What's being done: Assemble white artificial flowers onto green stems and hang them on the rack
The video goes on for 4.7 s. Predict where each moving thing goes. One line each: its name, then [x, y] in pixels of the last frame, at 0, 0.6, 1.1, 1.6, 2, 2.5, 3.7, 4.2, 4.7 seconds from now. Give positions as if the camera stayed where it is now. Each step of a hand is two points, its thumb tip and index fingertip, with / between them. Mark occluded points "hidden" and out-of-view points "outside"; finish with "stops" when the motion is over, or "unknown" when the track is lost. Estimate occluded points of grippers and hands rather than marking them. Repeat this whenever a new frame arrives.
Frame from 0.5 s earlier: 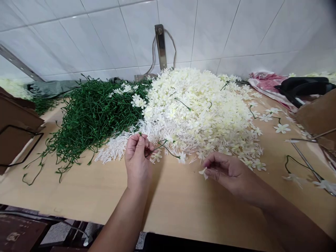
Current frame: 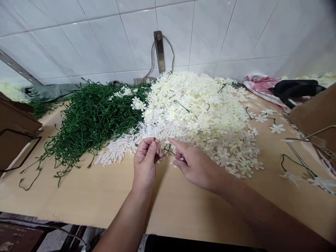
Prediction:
branched green stem with white flowers: [167, 149] [168, 148] [169, 141] [175, 157] [166, 154] [165, 153] [172, 157] [178, 161] [178, 160]
small white flower head: [175, 162] hidden hidden hidden hidden [188, 182] [177, 149] [177, 152] [180, 149]
left hand: [159, 142]/[155, 143] [150, 141]/[147, 141] [140, 140]/[139, 138] [167, 147]/[167, 147] [161, 145]/[159, 147] [154, 145]/[157, 141] [170, 148]/[171, 152] [177, 153]/[177, 161] [181, 152]/[178, 152]
right hand: [177, 161]/[167, 140] [189, 146]/[180, 142] [199, 137]/[195, 139] [190, 145]/[195, 148] [192, 138]/[191, 138] [191, 179]/[189, 184] [178, 147]/[182, 146] [181, 150]/[182, 153] [181, 148]/[185, 147]

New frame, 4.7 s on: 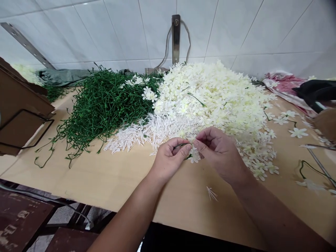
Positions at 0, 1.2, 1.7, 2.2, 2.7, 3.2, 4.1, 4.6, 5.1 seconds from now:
small white flower head: [193, 143] [194, 146] [196, 152] [196, 149] [196, 150] [197, 148] [196, 152] stops
left hand: [195, 147]/[190, 146] [189, 144]/[188, 155] [193, 146]/[191, 158] [192, 146]/[188, 158] [195, 145]/[191, 158] [195, 144]/[191, 157] [193, 146]/[190, 159] stops
right hand: [194, 142]/[198, 141] [195, 149]/[195, 154] [198, 150]/[195, 157] [196, 151]/[198, 154] [196, 153]/[199, 154] [197, 150]/[202, 152] [195, 153]/[198, 154] stops

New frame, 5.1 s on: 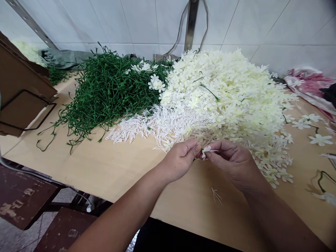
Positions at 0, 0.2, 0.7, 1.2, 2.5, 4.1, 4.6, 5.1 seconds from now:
branched green stem with white flowers: [201, 154] [201, 155] [201, 155] hidden [198, 137] outside stops
left hand: [203, 146]/[199, 159] [203, 146]/[200, 160] [202, 148]/[202, 162] [200, 148]/[199, 161] [206, 150]/[204, 139] [223, 191]/[228, 189] [205, 163]/[209, 159] [183, 145]/[184, 147]
right hand: [205, 153]/[205, 154] [205, 154]/[207, 155] [203, 155]/[207, 157] [199, 155]/[206, 156] [228, 128]/[233, 133] outside [241, 154]/[263, 143] [218, 136]/[235, 124]

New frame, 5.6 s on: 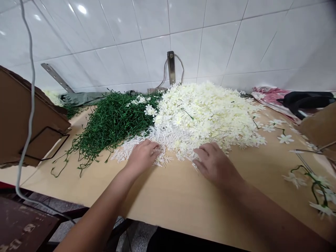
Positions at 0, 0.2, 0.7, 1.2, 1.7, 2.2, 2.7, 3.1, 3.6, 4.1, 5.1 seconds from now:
white flower head: hidden hidden hidden [200, 151] [186, 163] [189, 163] stops
left hand: [159, 151]/[159, 148] [158, 151]/[159, 153] [158, 159]/[159, 156] [153, 147]/[153, 147] [186, 163]/[184, 160] [189, 164]/[187, 162] [186, 163]/[185, 160] [190, 163]/[186, 163] [189, 162]/[184, 164] [192, 164]/[187, 166] [189, 163]/[185, 165]
right hand: [196, 159]/[196, 156] [190, 158]/[191, 159] [197, 150]/[191, 146] [200, 150]/[203, 151] [194, 161]/[195, 161] [192, 161]/[192, 161] [193, 162]/[194, 162] [194, 165]/[192, 166] [196, 165]/[194, 167] [193, 165]/[192, 168] [194, 164]/[194, 165]

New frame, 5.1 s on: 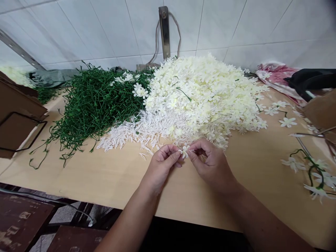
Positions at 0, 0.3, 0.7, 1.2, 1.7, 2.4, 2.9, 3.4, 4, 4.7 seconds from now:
white flower head: [184, 152] [184, 151] [185, 150] [183, 155] [184, 156] [185, 155] [187, 157] [201, 148] [208, 141] [202, 147]
thin green stem: [184, 93] [184, 93] [184, 93] [184, 93] [184, 93] [184, 93] [184, 93] [191, 86] [147, 30] [179, 163]
left hand: [184, 152]/[180, 153] [184, 152]/[180, 154] [182, 151]/[180, 149] [185, 154]/[183, 153] [183, 152]/[182, 154] [184, 151]/[181, 156] [188, 153]/[184, 159] [188, 83]/[189, 89] [142, 1]/[147, 8] [193, 146]/[196, 153]
right hand: [190, 152]/[190, 153] [190, 152]/[188, 156] [187, 153]/[189, 154] [184, 157]/[188, 158] [186, 155]/[187, 157] [185, 157]/[189, 164] [188, 154]/[192, 160] [201, 145]/[203, 152] [205, 140]/[207, 143] [201, 145]/[203, 150]

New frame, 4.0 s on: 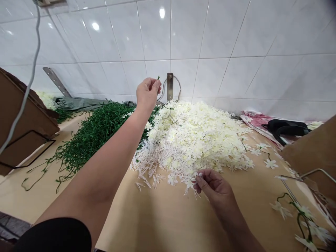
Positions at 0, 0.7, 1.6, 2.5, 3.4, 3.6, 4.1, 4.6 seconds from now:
white flower head: [198, 177] [195, 182] [190, 184] [191, 184] [187, 187] [186, 183] [192, 198] [169, 232]
thin green stem: [159, 92] [173, 197] [171, 199] [170, 196] [170, 201] [167, 199] [162, 185] [155, 201]
left hand: [158, 81]/[160, 84] [186, 180]/[188, 187] [185, 186]/[186, 194] [184, 181]/[183, 191] [184, 181]/[180, 191] [182, 181]/[184, 191] [149, 180]/[148, 165] [150, 179]/[148, 178]
right hand: [196, 177]/[198, 179] [192, 181]/[194, 185] [185, 182]/[189, 186] [186, 182]/[187, 182] [181, 182]/[186, 187] [184, 179]/[188, 184] [190, 196]/[193, 199] [181, 179]/[178, 184]

